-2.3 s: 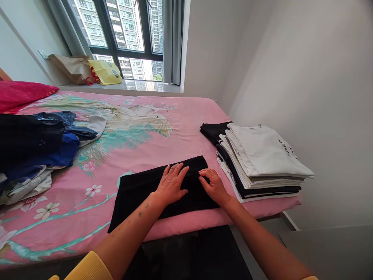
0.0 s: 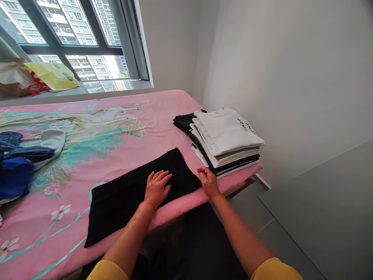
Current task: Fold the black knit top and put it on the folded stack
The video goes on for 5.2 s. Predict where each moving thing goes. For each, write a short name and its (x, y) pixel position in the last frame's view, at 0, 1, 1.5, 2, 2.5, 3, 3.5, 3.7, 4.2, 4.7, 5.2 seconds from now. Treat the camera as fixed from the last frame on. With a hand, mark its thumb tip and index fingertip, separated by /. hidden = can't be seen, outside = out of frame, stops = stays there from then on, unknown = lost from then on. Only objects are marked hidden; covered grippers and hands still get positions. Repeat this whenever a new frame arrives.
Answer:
left hand: (168, 184)/(173, 175) (163, 179)/(166, 170) (168, 182)/(173, 174) (171, 182)/(175, 174) (170, 183)/(173, 176) (164, 175)/(167, 168) (172, 183)/(175, 177) (173, 185)/(174, 176) (130, 185)/(130, 175) (111, 195)/(115, 182) (95, 217)/(95, 203)
right hand: (201, 173)/(198, 170) (176, 150)/(173, 148) (176, 151)/(174, 150) (176, 150)/(175, 149) (179, 147)/(180, 152) (165, 186)/(159, 180) (178, 163)/(174, 156) (179, 154)/(177, 151) (161, 166)/(170, 156) (164, 170)/(165, 161) (145, 198)/(144, 183)

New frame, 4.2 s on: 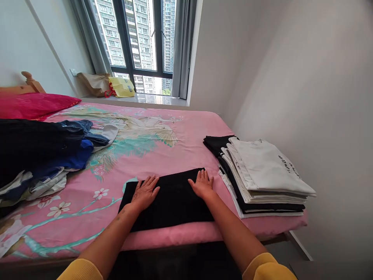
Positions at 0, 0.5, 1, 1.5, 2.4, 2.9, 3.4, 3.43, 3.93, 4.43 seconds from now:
black knit top: (169, 199) (167, 201) (171, 203) (171, 205) (176, 198) (198, 194) (200, 192) (200, 192) (198, 191) (196, 194)
left hand: (159, 186)/(161, 178) (142, 190)/(147, 179) (128, 205)/(130, 192) (125, 211)/(124, 202) (127, 208)/(130, 195) (180, 178)/(176, 166) (205, 187)/(199, 175) (206, 187)/(200, 174) (208, 189)/(203, 179) (197, 191)/(190, 177)
right hand: (189, 179)/(198, 172) (191, 183)/(193, 174) (172, 205)/(173, 190) (143, 228)/(139, 212) (138, 202)/(139, 192) (189, 184)/(178, 173) (210, 186)/(199, 174) (212, 187)/(200, 174) (212, 188)/(199, 176) (219, 189)/(200, 177)

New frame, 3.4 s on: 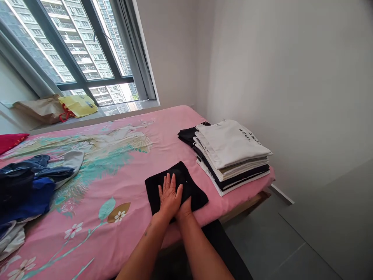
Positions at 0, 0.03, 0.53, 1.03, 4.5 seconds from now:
black knit top: (176, 191) (177, 190) (176, 189) (175, 193) (165, 199)
left hand: (181, 184)/(174, 174) (181, 183)/(175, 173) (186, 184)/(181, 175) (176, 189)/(168, 179) (126, 194)/(132, 186)
right hand: (182, 182)/(171, 174) (184, 181)/(172, 174) (188, 181)/(175, 175) (193, 180)/(175, 175) (151, 246)/(142, 237)

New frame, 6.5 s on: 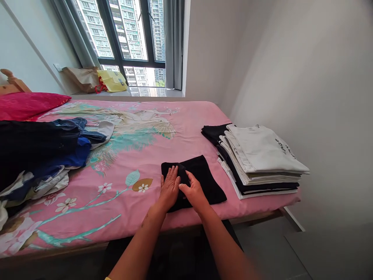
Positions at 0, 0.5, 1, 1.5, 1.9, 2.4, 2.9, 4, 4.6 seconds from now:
left hand: (177, 178)/(177, 168) (182, 184)/(179, 171) (182, 187)/(179, 174) (182, 189)/(179, 176) (173, 170)/(178, 163) (177, 170)/(180, 170) (187, 167)/(184, 168) (181, 173)/(185, 164) (169, 185)/(164, 184)
right hand: (180, 186)/(180, 171) (187, 178)/(184, 162) (186, 174)/(184, 172) (188, 178)/(189, 176) (191, 189)/(195, 177) (192, 195)/(190, 184) (195, 191)/(196, 182) (191, 177)/(187, 170) (179, 176)/(180, 168)

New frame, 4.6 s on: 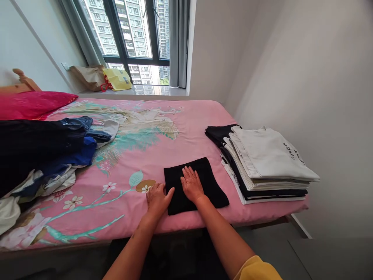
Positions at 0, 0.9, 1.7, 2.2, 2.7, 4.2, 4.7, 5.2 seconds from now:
black knit top: (193, 185) (190, 174) (190, 186) (189, 190) (189, 198) (190, 201) (188, 195) (187, 189)
left hand: (171, 186)/(167, 185) (204, 202)/(209, 190) (186, 207)/(182, 210) (181, 215)/(175, 210) (174, 234)/(171, 235) (166, 192)/(160, 207) (165, 174)/(160, 179) (164, 182)/(160, 178)
right hand: (182, 177)/(182, 169) (215, 174)/(202, 172) (215, 188)/(217, 190) (213, 199)/(218, 202) (213, 220)/(216, 223) (207, 177)/(208, 176) (203, 165)/(204, 169) (212, 171)/(212, 173)

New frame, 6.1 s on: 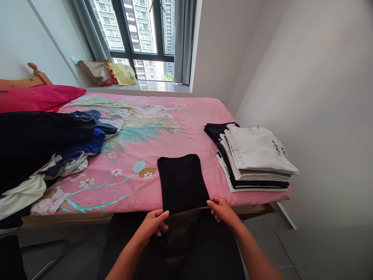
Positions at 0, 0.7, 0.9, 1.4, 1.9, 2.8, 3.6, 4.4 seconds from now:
black knit top: (182, 184) (183, 184) (182, 184) (179, 183) (238, 127) (265, 139) stops
left hand: (171, 210)/(167, 218) (172, 206)/(167, 204) (169, 200)/(166, 196) (167, 193)/(171, 188) (216, 125)/(215, 114) (254, 137)/(250, 135) (248, 123)/(247, 119) (242, 127)/(238, 121)
right hand: (207, 200)/(209, 204) (202, 190)/(201, 190) (200, 190)/(198, 188) (201, 181)/(196, 180) (272, 118)/(265, 115) (287, 144)/(284, 148) (290, 151)/(285, 155) (287, 128)/(284, 130)

